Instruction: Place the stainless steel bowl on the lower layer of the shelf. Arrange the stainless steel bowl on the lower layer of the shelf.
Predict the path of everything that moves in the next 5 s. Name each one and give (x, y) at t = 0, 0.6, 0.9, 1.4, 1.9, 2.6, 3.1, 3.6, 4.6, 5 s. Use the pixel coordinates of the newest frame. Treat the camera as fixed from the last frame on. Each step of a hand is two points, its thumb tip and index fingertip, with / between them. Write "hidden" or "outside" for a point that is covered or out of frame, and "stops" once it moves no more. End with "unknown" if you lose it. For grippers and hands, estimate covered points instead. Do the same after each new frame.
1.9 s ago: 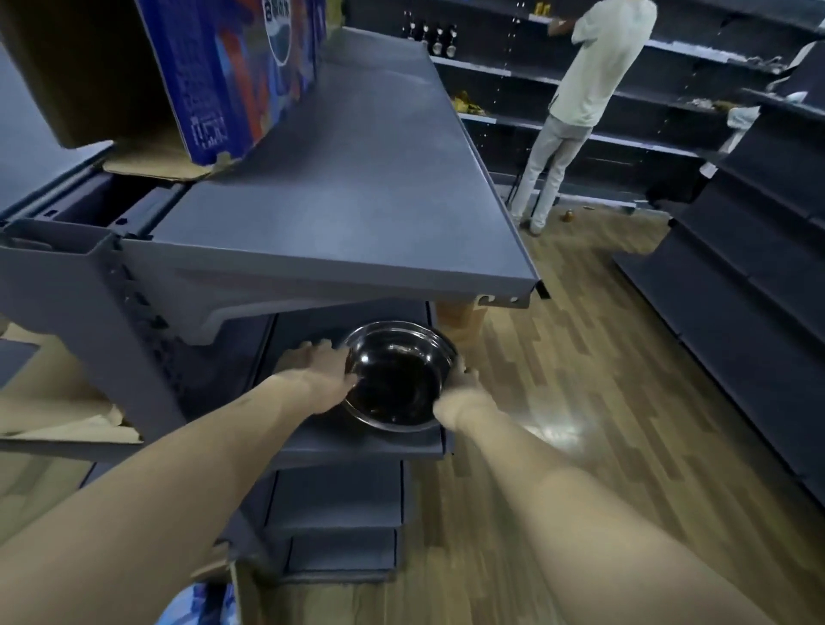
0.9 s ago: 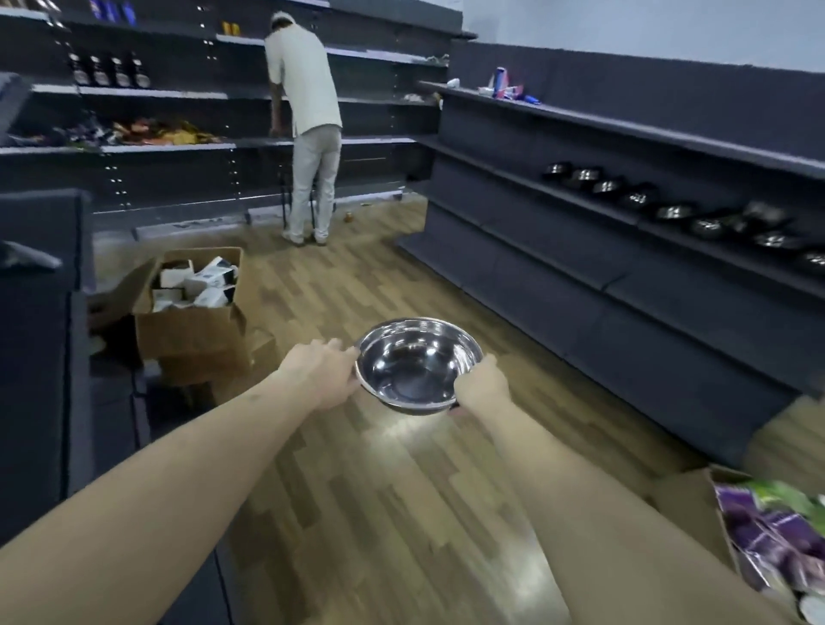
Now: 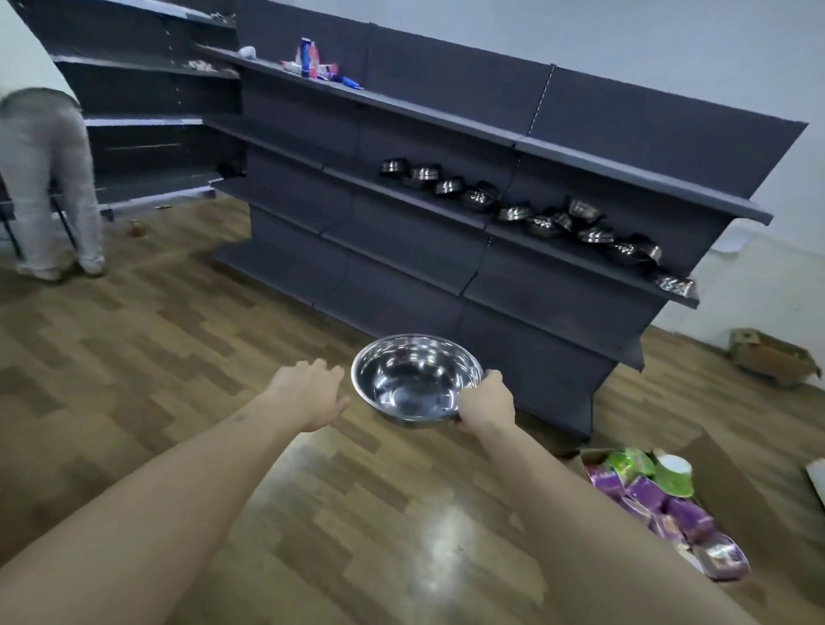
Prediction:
stainless steel bowl: (416, 378) (412, 270) (389, 237) (369, 190) (347, 172) (344, 157) (354, 156) stops
left hand: (349, 393)/(335, 371) (362, 274)/(351, 264) (355, 239)/(346, 232) (343, 182)/(339, 179) (320, 166)/(316, 163) (318, 150)/(316, 147) (328, 145)/(329, 143) (332, 147)/(337, 148) (368, 151)/(370, 150) (389, 157)/(388, 160)
right hand: (468, 400)/(474, 386) (443, 280)/(451, 276) (417, 245)/(424, 240) (390, 196)/(397, 194) (365, 176)/(371, 176) (359, 164)/(366, 165) (364, 164)/(376, 166) (363, 171)/(378, 175) (393, 152)/(403, 157) (395, 156)/(407, 160)

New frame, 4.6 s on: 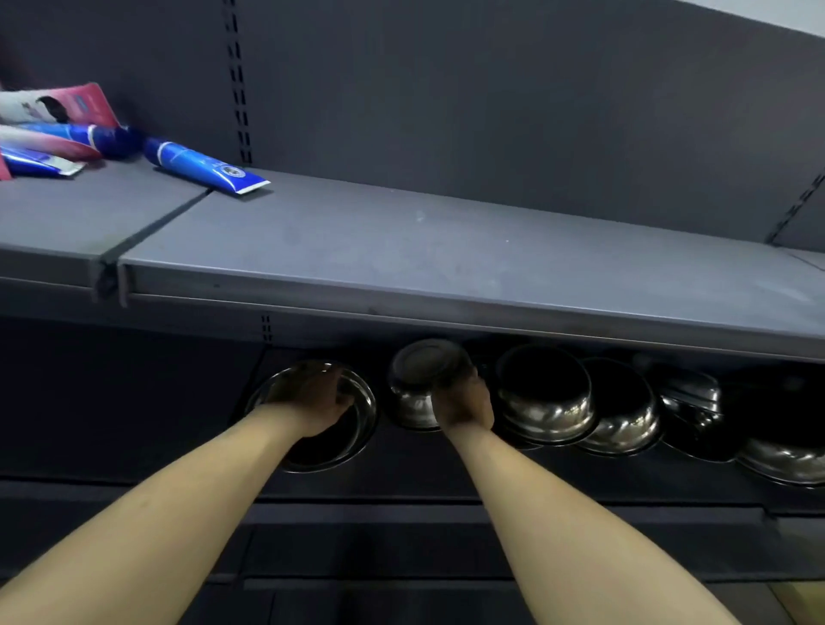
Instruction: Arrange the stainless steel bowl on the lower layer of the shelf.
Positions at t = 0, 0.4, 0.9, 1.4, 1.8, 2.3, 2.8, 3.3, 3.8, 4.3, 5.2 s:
stainless steel bowl: (428, 383) (430, 381) (429, 379) (444, 365) (441, 367) (418, 398) (443, 381) (380, 370) (334, 409) (361, 416) (341, 417)
left hand: (352, 393)/(342, 370) (423, 382)/(400, 372) (438, 374)/(406, 354) (446, 366)/(416, 340) (421, 373)/(374, 338) (354, 370)/(346, 359) (377, 394)/(362, 352) (303, 386)/(294, 358) (245, 406)/(236, 386) (308, 428)/(305, 402) (495, 420)/(476, 397)
right hand: (441, 377)/(461, 367) (441, 376)/(459, 358) (436, 373)/(466, 351) (460, 357)/(500, 336) (448, 411)/(500, 368) (494, 424)/(493, 416) (482, 422)/(491, 406) (418, 398)/(433, 377) (371, 437)/(400, 400) (413, 443)/(426, 431) (563, 405)/(572, 389)

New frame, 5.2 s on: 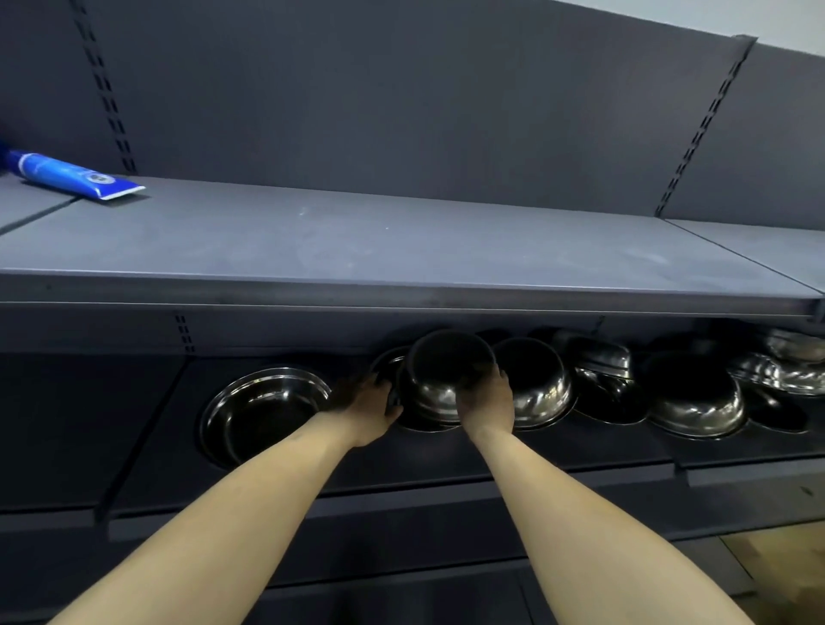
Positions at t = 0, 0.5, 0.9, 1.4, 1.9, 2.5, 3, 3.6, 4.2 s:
stainless steel bowl: (449, 375) (444, 374) (432, 365) (391, 364) (360, 370) (287, 400) (281, 414) (264, 419) (264, 419)
left hand: (402, 404)/(389, 385) (446, 370)/(412, 360) (439, 360)/(395, 342) (329, 351)/(321, 339) (308, 393)/(292, 358) (221, 388)/(214, 353) (228, 420)/(234, 381) (319, 426)/(329, 393) (457, 409)/(460, 378)
right hand: (468, 383)/(479, 368) (467, 358)/(496, 361) (458, 360)/(484, 348) (460, 384)/(458, 357) (411, 401)/(404, 382) (323, 413)/(319, 394) (304, 435)/(310, 420) (354, 442)/(362, 436) (493, 427)/(510, 397)

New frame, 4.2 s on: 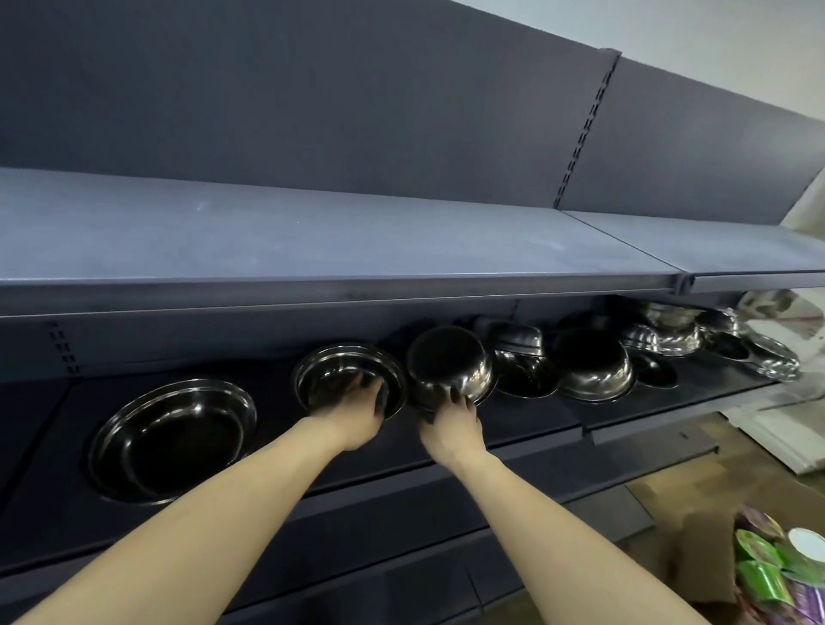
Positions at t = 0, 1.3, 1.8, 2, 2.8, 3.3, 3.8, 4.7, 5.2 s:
stainless steel bowl: (450, 369) (451, 367) (475, 344) (485, 343) (454, 350) (415, 358) (366, 384) (355, 392) (355, 392)
left hand: (385, 402)/(387, 371) (454, 339)/(411, 337) (453, 330)/(416, 332) (454, 336)/(422, 340) (438, 374)/(436, 345) (359, 390)/(326, 363) (351, 406)/(319, 378) (485, 372)/(463, 349) (524, 360)/(502, 320)
right hand: (422, 415)/(436, 384) (457, 360)/(494, 343) (501, 374)/(523, 323) (524, 368)/(531, 332) (502, 363)/(494, 356) (465, 369)/(454, 367) (402, 388)/(405, 376) (518, 368)/(518, 346) (527, 347)/(543, 331)

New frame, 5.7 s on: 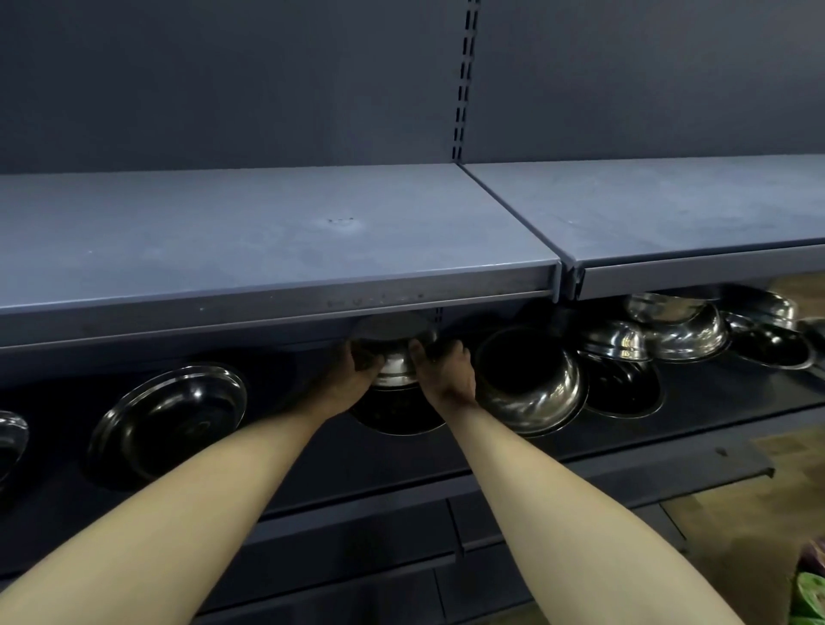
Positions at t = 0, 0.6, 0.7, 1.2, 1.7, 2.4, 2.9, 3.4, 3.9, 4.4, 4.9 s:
stainless steel bowl: (396, 350) (386, 353) (376, 346) (337, 366) (334, 360) (184, 410) (175, 424) (169, 428) stops
left hand: (384, 354)/(359, 342) (362, 332)/(333, 330) (332, 322)/(323, 331) (273, 379)/(274, 351) (205, 398)/(202, 363) (43, 455)/(36, 414) (86, 469)/(95, 432) (182, 453)/(196, 426) (320, 435)/(319, 400) (472, 420)/(460, 379) (532, 404)/(505, 403)
right hand: (411, 341)/(446, 343) (393, 362)/(439, 341) (385, 373)/(433, 334) (398, 357)/(410, 358) (380, 380)/(384, 367) (213, 416)/(230, 397) (202, 461)/(218, 449) (268, 467)/(268, 459) (410, 452)/(403, 447) (486, 412)/(499, 382) (551, 390)/(573, 351)

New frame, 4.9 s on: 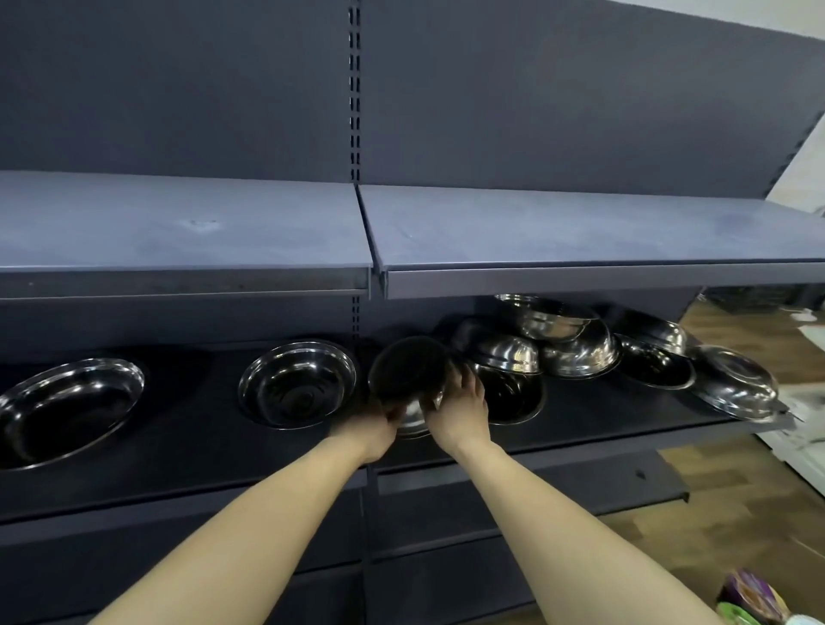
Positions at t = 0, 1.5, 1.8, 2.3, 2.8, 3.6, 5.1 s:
stainless steel bowl: (411, 383) (412, 397) (393, 387) (370, 364) (282, 380) (280, 388) (280, 388)
left hand: (403, 404)/(388, 405) (333, 361)/(365, 369) (356, 390)/(341, 347) (273, 411)/(255, 373) (208, 441)/(191, 396) (323, 428)/(325, 376) (529, 368)/(524, 333)
right hand: (424, 392)/(453, 358) (469, 420)/(483, 384) (439, 391)/(448, 373) (402, 385)/(416, 371) (296, 385)/(324, 368) (358, 414)/(353, 405) (572, 303)/(577, 322)

